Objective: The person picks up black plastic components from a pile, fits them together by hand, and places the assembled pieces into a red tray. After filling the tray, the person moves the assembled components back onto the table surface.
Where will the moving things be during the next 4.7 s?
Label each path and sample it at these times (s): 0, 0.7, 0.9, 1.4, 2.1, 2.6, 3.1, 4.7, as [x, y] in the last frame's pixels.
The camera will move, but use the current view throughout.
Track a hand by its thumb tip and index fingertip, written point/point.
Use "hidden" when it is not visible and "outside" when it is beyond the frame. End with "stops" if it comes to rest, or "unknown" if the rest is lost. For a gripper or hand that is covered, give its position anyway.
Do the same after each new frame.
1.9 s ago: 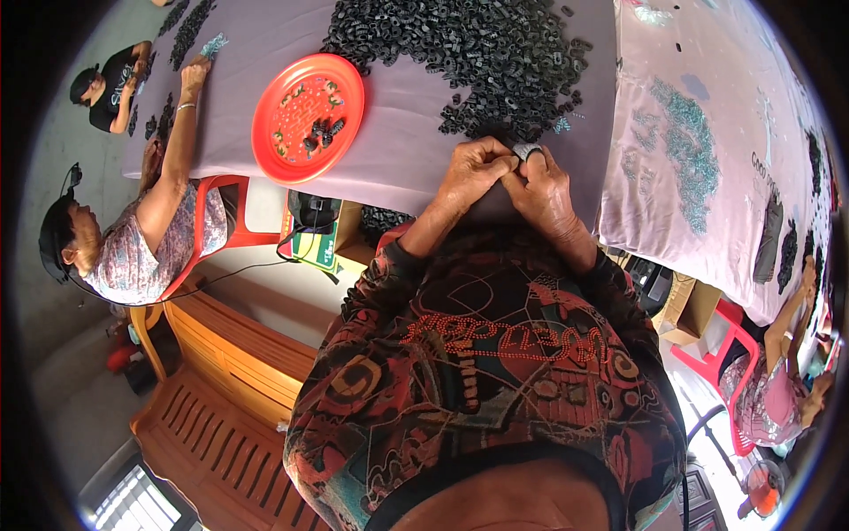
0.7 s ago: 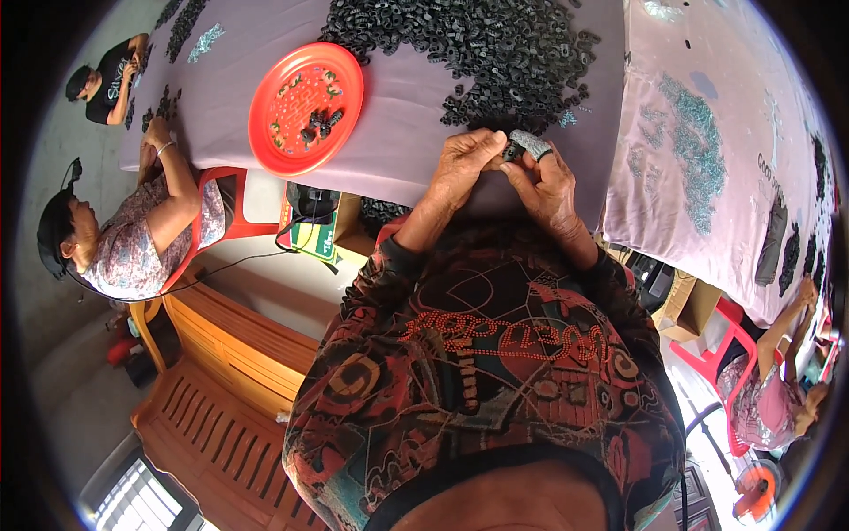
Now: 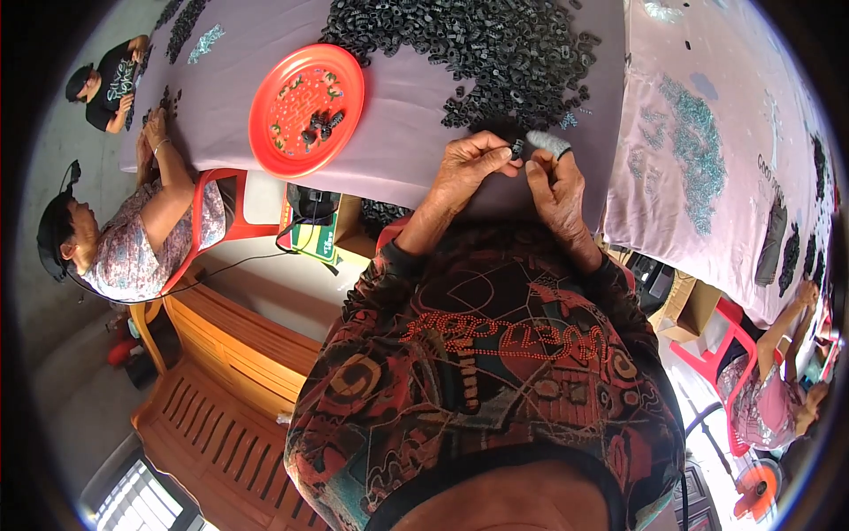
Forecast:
black plastic buckle assembly: [517, 150] [508, 145] [507, 146] [355, 95] hidden hidden hidden hidden
left hand: [508, 151]/[512, 154] [495, 148]/[501, 152] [495, 148]/[501, 153] [354, 106]/[348, 103] [413, 111]/[407, 102] [462, 114]/[456, 108] [466, 90]/[451, 88] [460, 79]/[444, 72]
right hand: [529, 162]/[541, 165] [583, 112]/[591, 114] [580, 112]/[591, 117] [598, 116]/[602, 123] [598, 115]/[601, 116] [591, 115]/[596, 121] stops

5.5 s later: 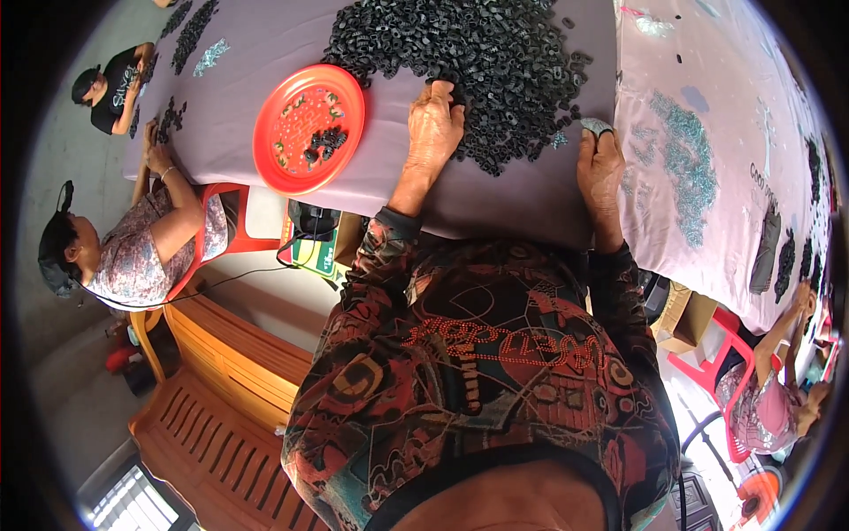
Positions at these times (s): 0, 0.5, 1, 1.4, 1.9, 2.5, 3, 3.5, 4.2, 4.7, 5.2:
black plastic component: hidden [455, 87] [431, 97] [464, 114] [490, 131] [502, 137] [517, 152] [510, 176] [507, 225] [486, 222] [416, 139]
left hand: [460, 105]/[449, 88] [463, 91]/[453, 84] [445, 95]/[439, 94] [470, 117]/[465, 114] [481, 128]/[487, 124] [494, 134]/[505, 124] [510, 151]/[515, 147] [505, 175]/[511, 170] [503, 231]/[506, 227] [481, 227]/[486, 225] [414, 147]/[415, 138]
right hand: [589, 134]/[592, 141] [587, 133]/[592, 139] [593, 133]/[597, 141] [587, 142]/[582, 141] [533, 152]/[533, 147] [534, 152]/[535, 142] [535, 151]/[536, 142] [525, 182]/[525, 176] [459, 106]/[458, 104] [443, 96]/[450, 93] [429, 111]/[415, 110]

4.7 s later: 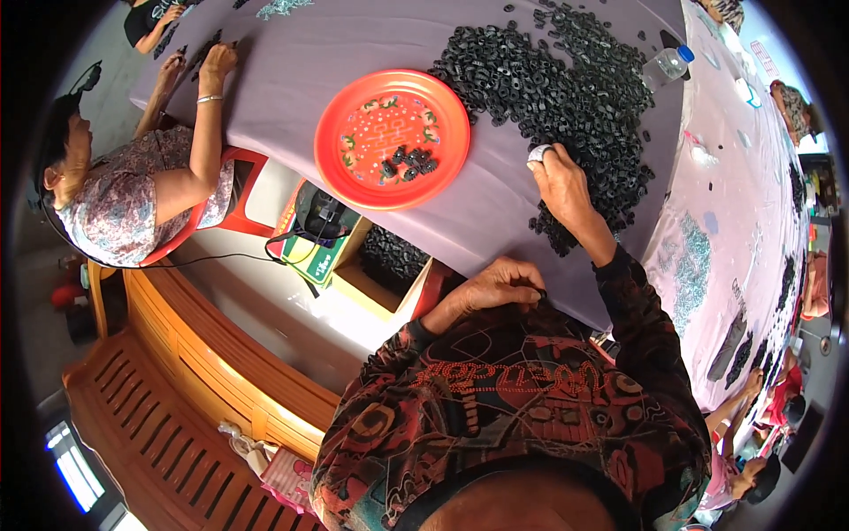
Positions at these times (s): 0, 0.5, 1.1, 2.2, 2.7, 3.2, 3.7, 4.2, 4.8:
black plastic component: [543, 293] [523, 207] [595, 255] [621, 264] [608, 258] [603, 254] [605, 256] [597, 257] [587, 264]
black plastic insert: hidden [542, 193] [605, 256] [649, 266] [628, 253] [618, 254] [612, 255] [606, 259] [596, 265]
left hand: [538, 297]/[541, 296] [519, 213]/[520, 203] [593, 262]/[594, 253] [616, 271]/[618, 259] [603, 262]/[606, 253] [598, 259]/[600, 250] [604, 260]/[604, 256] [596, 263]/[596, 259] [582, 268]/[584, 268]
right hand: [534, 163]/[541, 163] [551, 189]/[538, 183] [612, 257]/[609, 248] [650, 270]/[652, 257] [629, 256]/[632, 243] [625, 255]/[626, 244] [618, 257]/[618, 249] [614, 259]/[610, 254] [603, 271]/[607, 273]

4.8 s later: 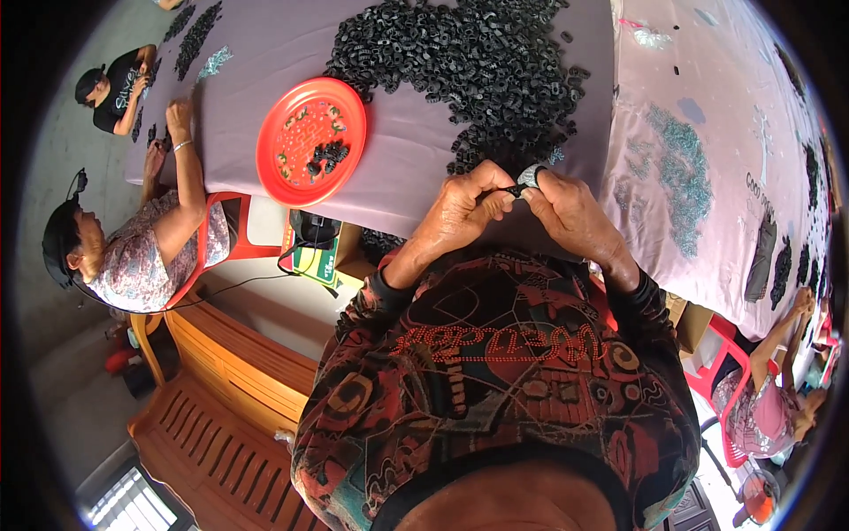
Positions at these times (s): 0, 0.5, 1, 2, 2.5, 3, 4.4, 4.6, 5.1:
black plastic component: [512, 190] [509, 184] [511, 182] [516, 177] [531, 190] [524, 185] [551, 185] [526, 177] [489, 183]
left hand: [508, 196]/[509, 195] [504, 190]/[500, 185] [508, 193]/[505, 195] [515, 180]/[508, 185] [531, 195]/[523, 199] [524, 190]/[517, 194] [553, 196]/[548, 196] [522, 183]/[518, 184] [486, 188]/[481, 189]
right hand: [530, 191]/[540, 192] [525, 193]/[529, 184] [508, 203]/[522, 191] [532, 197]/[547, 178] [669, 407]/[662, 373] [641, 302]/[646, 286] [646, 496]/[645, 447] [616, 453]/[589, 418] [576, 163]/[582, 166]

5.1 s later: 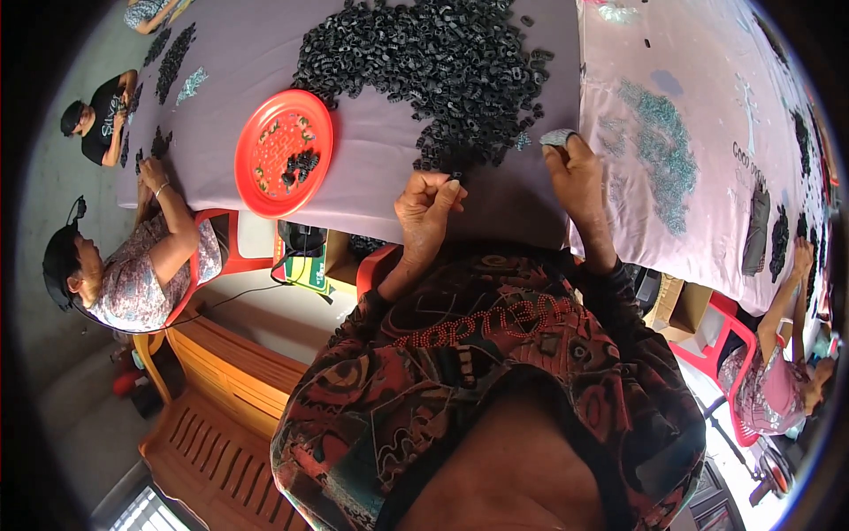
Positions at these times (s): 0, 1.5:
black plastic component: [456, 177] [384, 150]
left hand: [454, 181]/[448, 183] [383, 155]/[381, 159]

